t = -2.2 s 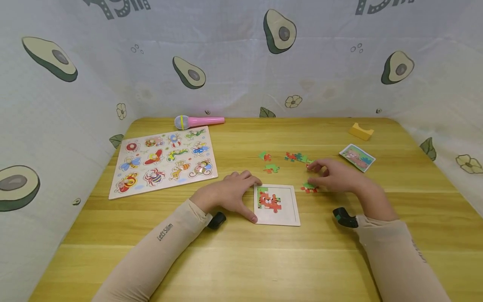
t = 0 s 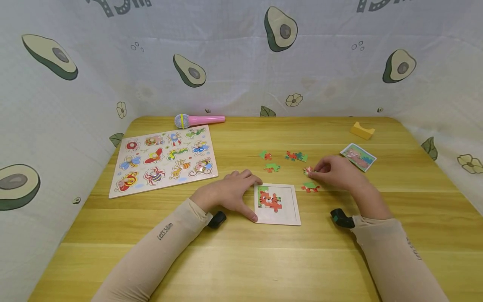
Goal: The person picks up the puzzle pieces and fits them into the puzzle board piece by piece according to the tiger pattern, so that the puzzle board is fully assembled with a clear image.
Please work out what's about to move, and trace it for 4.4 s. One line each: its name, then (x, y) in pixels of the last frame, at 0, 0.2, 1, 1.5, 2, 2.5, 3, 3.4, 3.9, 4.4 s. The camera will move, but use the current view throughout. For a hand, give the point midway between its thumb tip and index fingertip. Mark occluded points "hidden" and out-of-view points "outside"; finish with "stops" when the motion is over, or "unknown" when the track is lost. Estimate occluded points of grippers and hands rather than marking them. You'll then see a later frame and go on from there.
green and cream jigsaw piece: (308, 171) (308, 173) (309, 174) (301, 175) (284, 194) (275, 207) (268, 210) (265, 213) stops
right hand: (322, 176) (321, 177) (321, 175) (314, 180) (297, 198) (288, 211) (282, 214) (279, 217) (276, 213) (275, 214)

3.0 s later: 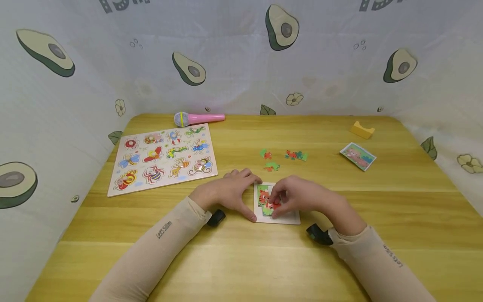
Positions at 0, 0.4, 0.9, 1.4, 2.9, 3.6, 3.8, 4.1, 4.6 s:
right hand: (281, 213) (278, 216) (275, 213) (274, 214) (275, 213) (277, 213) (277, 214) (281, 210) (298, 202)

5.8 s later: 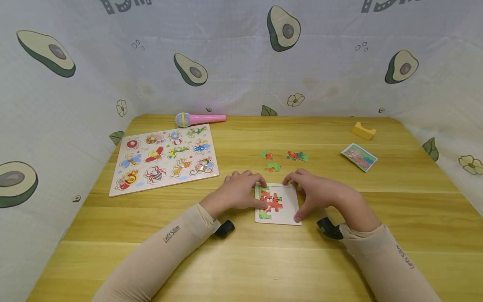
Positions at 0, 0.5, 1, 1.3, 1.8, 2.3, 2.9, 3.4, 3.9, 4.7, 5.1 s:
green and orange jigsaw piece: (273, 167) (273, 167) (273, 167) (273, 167) (273, 167) (273, 167) (274, 169) (279, 172) (282, 177) (277, 190) (276, 191)
right hand: (297, 203) (297, 203) (294, 195) (295, 189) (294, 181) (287, 169) (284, 170) (291, 173) (295, 180) (288, 195) (287, 193)

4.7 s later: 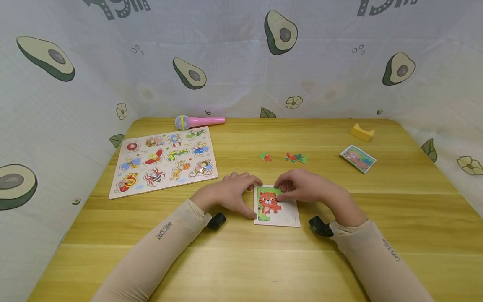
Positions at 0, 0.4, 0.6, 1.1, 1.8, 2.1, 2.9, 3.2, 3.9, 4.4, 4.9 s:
right hand: (286, 197) (286, 195) (286, 195) (283, 195) (281, 197) (286, 197) (289, 193) (310, 184) (318, 190) stops

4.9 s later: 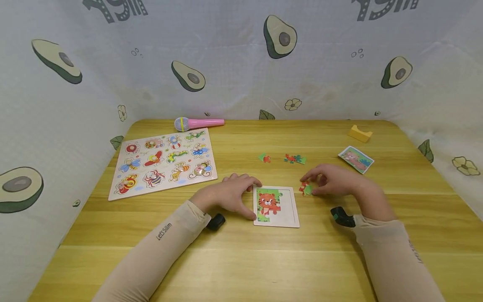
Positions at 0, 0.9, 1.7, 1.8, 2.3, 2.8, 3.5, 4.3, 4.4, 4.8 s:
green and red jigsaw piece: (306, 189) (296, 196) (277, 213) (276, 214) stops
right hand: (316, 188) (310, 198) (290, 216) (290, 216) (288, 216) (284, 217) (284, 218) (286, 216) (286, 212) (291, 176)

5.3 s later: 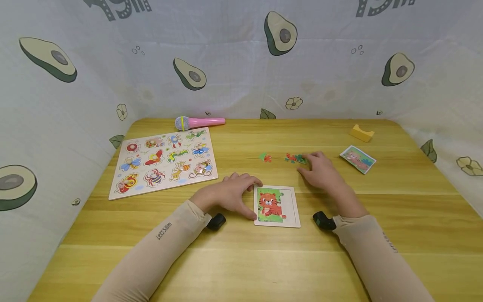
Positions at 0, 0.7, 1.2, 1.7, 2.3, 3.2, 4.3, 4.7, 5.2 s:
teal and green jigsaw piece: (300, 159) (301, 165) (303, 169) (300, 174) (306, 177) (304, 180) (288, 196) stops
right hand: (310, 162) (311, 168) (310, 172) (307, 175) (311, 178) (312, 181) (296, 197) stops

